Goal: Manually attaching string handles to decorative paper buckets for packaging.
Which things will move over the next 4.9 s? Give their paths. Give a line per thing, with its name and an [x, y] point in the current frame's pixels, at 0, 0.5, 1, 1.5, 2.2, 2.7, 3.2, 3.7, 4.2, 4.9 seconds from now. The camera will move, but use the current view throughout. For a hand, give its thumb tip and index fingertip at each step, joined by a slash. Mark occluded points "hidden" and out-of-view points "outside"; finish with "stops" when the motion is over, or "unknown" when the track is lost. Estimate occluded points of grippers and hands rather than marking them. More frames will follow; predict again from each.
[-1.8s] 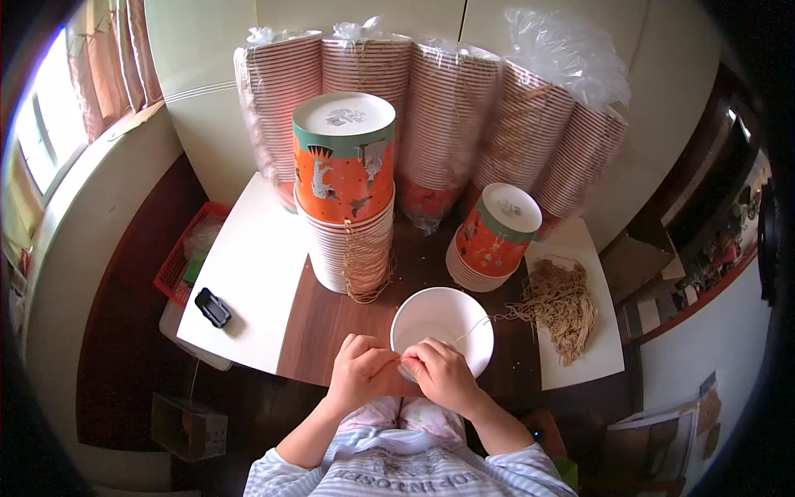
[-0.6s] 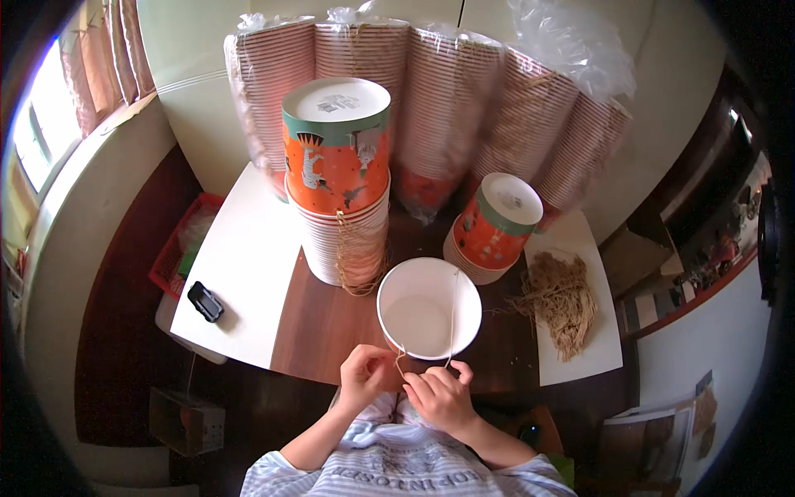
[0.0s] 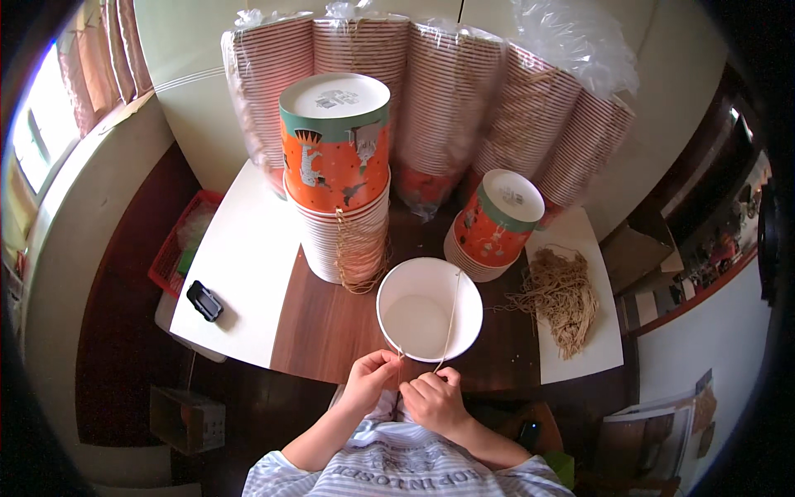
orange and green paper bucket: [430, 309] [435, 313] [442, 313] [448, 315] [362, 276] [335, 95] [336, 130] [339, 138] stops
tan twine string: [440, 365] [431, 369] [433, 358] [431, 364] [379, 261] [336, 171] [349, 219] [351, 223] [353, 218] hidden
tan twine string: hidden hidden hidden hidden [479, 344] [479, 344] [479, 344] [479, 344] [472, 328] [467, 316]
left hand: [396, 359]/[397, 361] [393, 346]/[395, 349] [398, 341]/[396, 342] [378, 326]/[375, 323] [280, 227]/[291, 217] [278, 124]/[278, 142] [287, 149]/[293, 169] [290, 154]/[296, 169] [272, 195]/[284, 206] [373, 344]/[367, 342]
right hand: [408, 391]/[412, 396] [406, 401]/[409, 404] [403, 397]/[405, 398] [434, 379]/[436, 359] [466, 177]/[442, 188] [394, 113]/[392, 102] [379, 159]/[388, 140] [373, 189]/[388, 163] [392, 213]/[408, 185] [466, 318]/[474, 308]

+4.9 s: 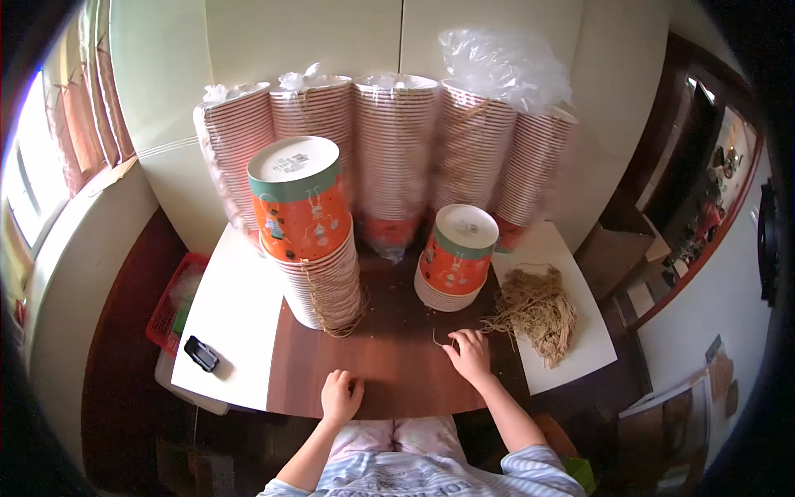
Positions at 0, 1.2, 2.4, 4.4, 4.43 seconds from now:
orange and green paper bucket: [458, 250] [490, 237] [429, 314] [409, 354] [410, 354]
tan twine string: [440, 343] [468, 340] [492, 339] [365, 361] [365, 361]
left hand: [360, 381]/[354, 380] [465, 241]/[463, 227] [351, 300]/[365, 302] [360, 373]/[359, 369] [360, 373]/[359, 369]
right hand: [446, 346]/[452, 336] [449, 347]/[446, 344] [477, 342]/[472, 340] [371, 367]/[370, 360] [370, 367]/[370, 361]

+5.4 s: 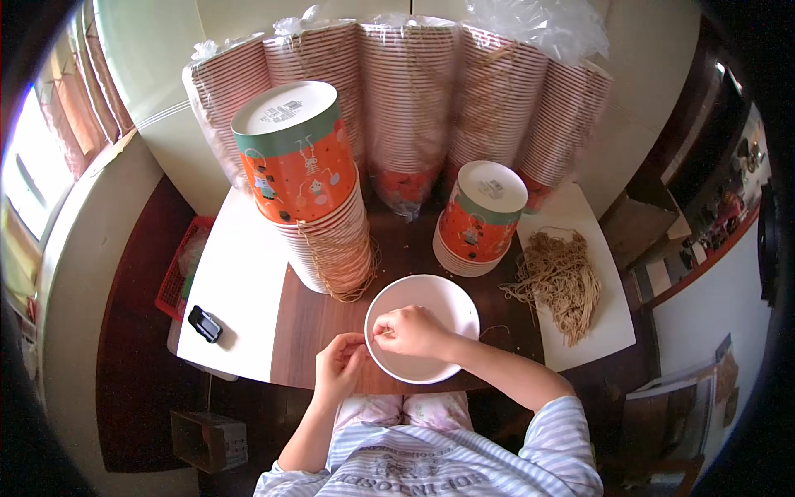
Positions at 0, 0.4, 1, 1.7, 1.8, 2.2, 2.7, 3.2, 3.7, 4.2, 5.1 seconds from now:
tan twine string: [373, 335] [372, 337] [372, 348] [378, 343] [379, 341] [375, 348] [372, 359] stops
left hand: [362, 346]/[363, 337] [367, 351]/[365, 340] [330, 357]/[332, 358] [374, 348]/[374, 345] [371, 347]/[372, 346] [361, 339]/[362, 340] [366, 344]/[359, 331] [363, 355]/[361, 346] [361, 350]/[356, 344] [366, 346]/[363, 339] [368, 345]/[362, 343]
right hand: [378, 336]/[378, 334] [378, 338]/[376, 335] [391, 352]/[384, 336] [396, 340]/[383, 337] [393, 338]/[384, 333] [385, 356]/[388, 354] [375, 347]/[374, 341] [376, 344]/[378, 338] stops

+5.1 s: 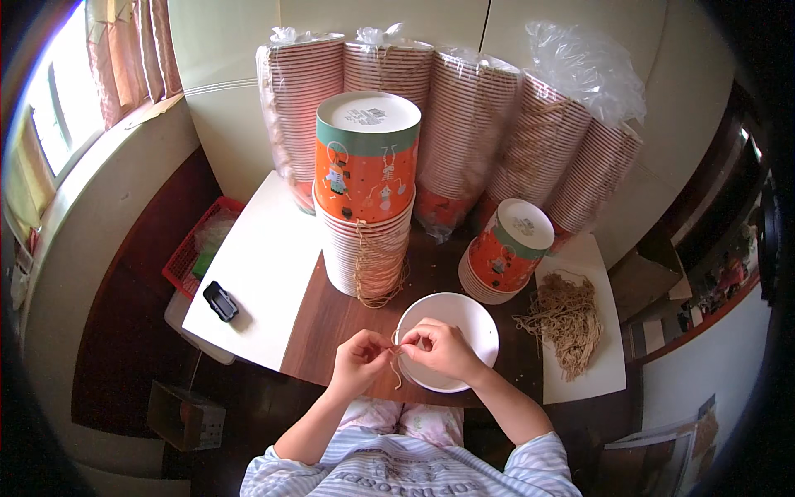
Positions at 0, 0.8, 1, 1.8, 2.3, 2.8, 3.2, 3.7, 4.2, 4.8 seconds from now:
tan twine string: [395, 358] [402, 356] [402, 361] [404, 359] [411, 367] [405, 377] stops
left hand: [392, 348]/[387, 346] [388, 351]/[382, 343] [391, 356]/[385, 345] [391, 355]/[383, 342] [384, 365]/[383, 350] [392, 385]/[396, 376] [393, 383]/[393, 372] [391, 390]/[392, 386] [396, 392]/[394, 386] [392, 388]/[389, 381]
right hand: [405, 349]/[405, 343] [420, 366]/[415, 358] [407, 365]/[405, 350] [411, 355]/[412, 350] [415, 363]/[416, 360] [414, 379]/[418, 375] [413, 379]/[417, 374] [411, 390]/[415, 383] stops

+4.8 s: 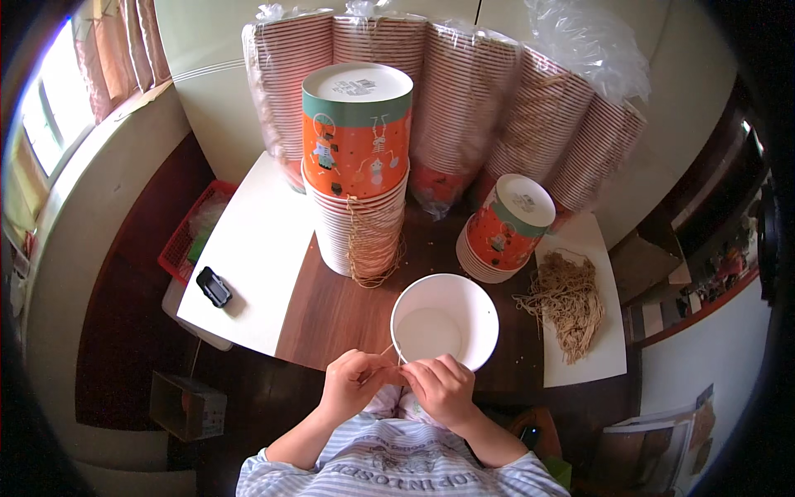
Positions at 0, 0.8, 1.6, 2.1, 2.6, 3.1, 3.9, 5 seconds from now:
orange and green paper bucket: [445, 324] [444, 324] [443, 324] [449, 310] [448, 311] [449, 311] [446, 309] [455, 302]
tan twine string: [397, 364] [395, 365] [400, 364] [407, 353] [401, 369] [401, 368] [407, 375] [409, 378]
left hand: [389, 372]/[385, 365] [390, 372]/[389, 369] [391, 371]/[392, 364] [396, 361]/[397, 352] [387, 368]/[384, 361] [398, 374]/[399, 376] [405, 342]/[407, 345] [417, 338]/[413, 338]
right hand: [408, 372]/[410, 368] [406, 374]/[408, 369] [410, 372]/[413, 368] [419, 359]/[420, 354] [401, 388]/[403, 379] [398, 390]/[400, 388] [419, 420]/[415, 417] [413, 419]/[413, 417]

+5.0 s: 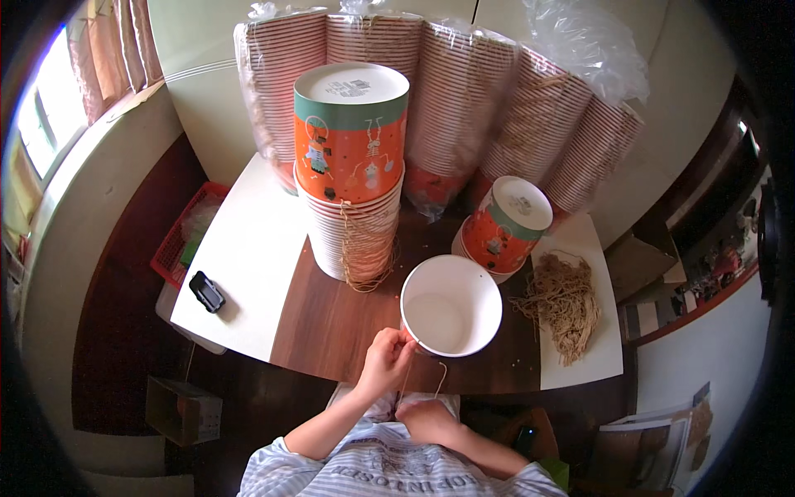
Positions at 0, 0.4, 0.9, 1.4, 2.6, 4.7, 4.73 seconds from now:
orange and green paper bucket: [451, 307] [454, 305] [455, 308] [452, 331] [446, 334] [444, 305] [445, 305]
tan twine string: [405, 383] [402, 386] [431, 366] [463, 381] [433, 297] [423, 308] [423, 308]
left hand: [413, 343]/[409, 343] [410, 339]/[403, 334] [402, 345]/[416, 332] [449, 377]/[460, 374] [404, 304]/[400, 298] [403, 320]/[408, 309] [406, 319]/[410, 306]
right hand: [410, 423]/[409, 420] [403, 426]/[405, 420] [451, 451]/[455, 454] [538, 327]/[526, 361] [414, 304]/[412, 299] [438, 320]/[418, 287] [438, 319]/[418, 286]

